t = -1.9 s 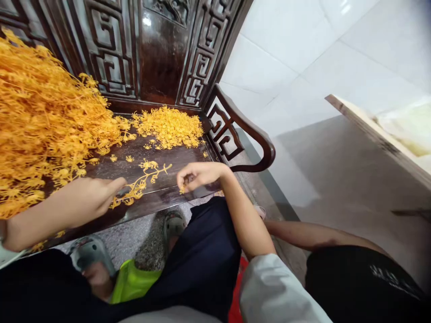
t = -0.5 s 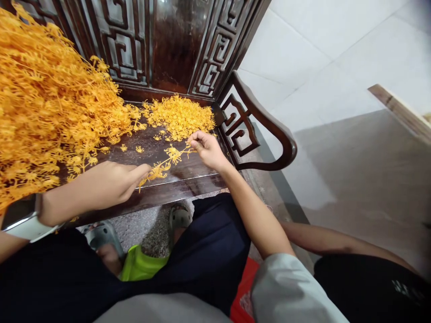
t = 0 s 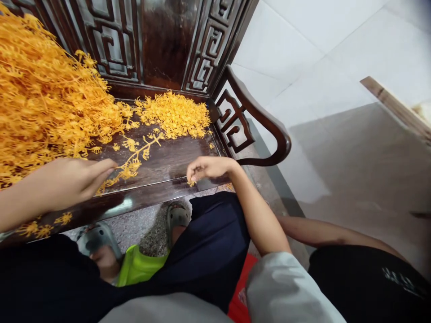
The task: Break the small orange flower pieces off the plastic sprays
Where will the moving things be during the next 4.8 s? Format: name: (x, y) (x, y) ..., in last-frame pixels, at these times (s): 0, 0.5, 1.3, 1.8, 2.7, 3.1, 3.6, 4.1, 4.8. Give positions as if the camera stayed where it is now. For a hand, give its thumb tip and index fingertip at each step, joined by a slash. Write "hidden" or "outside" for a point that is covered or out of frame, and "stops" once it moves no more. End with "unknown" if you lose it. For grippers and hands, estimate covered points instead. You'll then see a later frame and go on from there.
orange plastic flower spray: (131, 161) (129, 165) (127, 170) (118, 168) (150, 169) (159, 181) (152, 163) (151, 161) (159, 172)
small orange flower piece: (192, 182) (163, 209) (127, 243) (130, 216) (141, 128) hidden hidden hidden hidden
small orange flower piece: hidden hidden hidden hidden hidden (181, 163) (192, 176) (155, 61) hidden
right hand: (194, 178)/(193, 177) (198, 131)/(198, 128) (143, 246)/(146, 246) (87, 280)/(90, 269) (139, 121)/(145, 130) (176, 166)/(178, 167) (196, 179)/(195, 182) (177, 155)/(174, 152) (171, 156)/(171, 166)

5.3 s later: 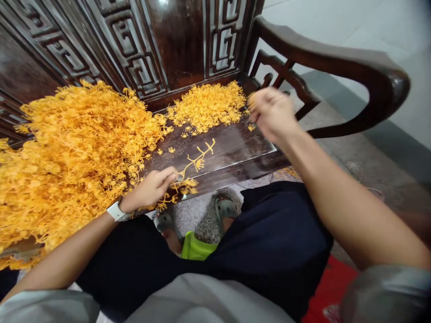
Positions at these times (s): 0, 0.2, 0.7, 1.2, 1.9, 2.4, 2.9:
orange plastic flower spray: (189, 170) (176, 162) (184, 156) (177, 168) (184, 160) (114, 123) (161, 145)
small orange flower piece: (252, 101) (226, 185) hidden hidden hidden hidden hidden
small orange flower piece: hidden hidden hidden hidden (200, 155) (262, 155) (230, 123)
left hand: (177, 177)/(173, 185) (169, 168)/(168, 173) (176, 169)/(175, 174) (172, 174)/(172, 178) (164, 171)/(166, 175) (113, 144)/(117, 151) (152, 158)/(154, 167)
right hand: (245, 98)/(251, 111) (228, 175)/(227, 168) (189, 150)/(197, 153) (193, 166)/(196, 171) (197, 153)/(210, 158) (246, 157)/(248, 159) (228, 98)/(232, 93)

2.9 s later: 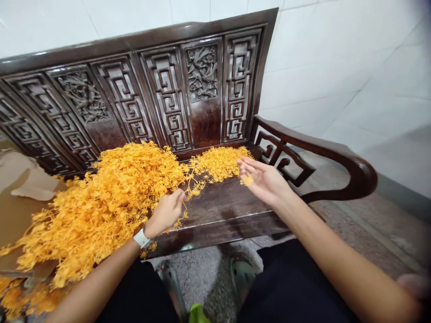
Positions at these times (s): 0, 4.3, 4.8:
right hand: (244, 164)/(247, 161) (279, 243)/(275, 238) (259, 228)/(263, 224)

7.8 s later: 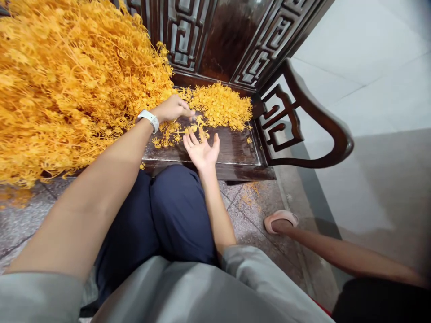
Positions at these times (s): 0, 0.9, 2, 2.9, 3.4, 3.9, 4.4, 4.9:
small orange flower piece: hidden hidden hidden hidden (190, 150) (203, 149) (219, 148) (239, 147)
left hand: (194, 115)/(191, 118) (189, 130)/(184, 132) (180, 123)/(176, 124) (187, 128)/(184, 130) (184, 128)/(178, 130) (180, 127)/(172, 128) (180, 120)/(174, 123) (184, 114)/(178, 119)
right hand: (215, 131)/(201, 129) (209, 135)/(209, 135) (207, 139)/(206, 142) (190, 132)/(187, 132) (197, 130)/(193, 134) (205, 138)/(196, 148) unknown

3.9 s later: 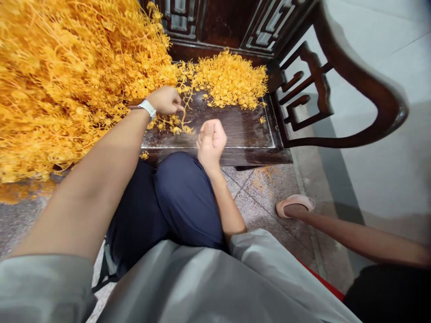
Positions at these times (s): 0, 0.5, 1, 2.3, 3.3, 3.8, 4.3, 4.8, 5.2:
orange plastic flower spray: (183, 113) (184, 111) (187, 105) (209, 103) (200, 106) (182, 50) (193, 71) (207, 96) (187, 74)
small orange flower piece: (208, 133) (225, 131) (249, 128) hidden hidden hidden hidden hidden hidden
small orange flower piece: hidden hidden hidden hidden hidden hidden hidden (201, 121) (333, 215)
left hand: (181, 110)/(172, 111) (180, 102)/(174, 106) (184, 93)/(177, 100) (203, 98)/(196, 105) (193, 94)/(189, 98) (180, 54)/(178, 71) unknown

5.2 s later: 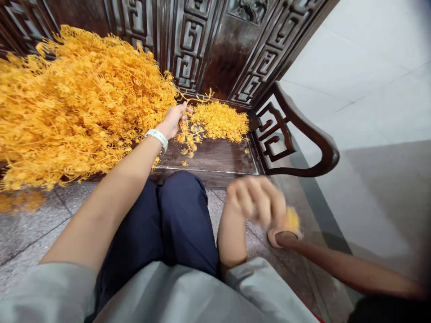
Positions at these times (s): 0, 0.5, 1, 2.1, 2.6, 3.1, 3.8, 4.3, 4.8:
orange plastic flower spray: (190, 117) (208, 133) (213, 136) (209, 138) (222, 140) (225, 137) (208, 143) (204, 126) hidden
bunch of orange flower pieces: hidden hidden hidden hidden (233, 165) (228, 164) (222, 161) (219, 165) (224, 187)
left hand: (188, 101)/(187, 112) (213, 121)/(211, 125) (222, 127)/(220, 131) (215, 126)/(217, 130) (224, 131)/(222, 133) (219, 134)/(216, 139) (210, 129)/(210, 129) (208, 111)/(209, 116) unknown
right hand: (272, 214)/(272, 214) (222, 145)/(223, 144) (211, 150)/(213, 152) (215, 156)/(216, 147) (237, 155)/(234, 148) unknown

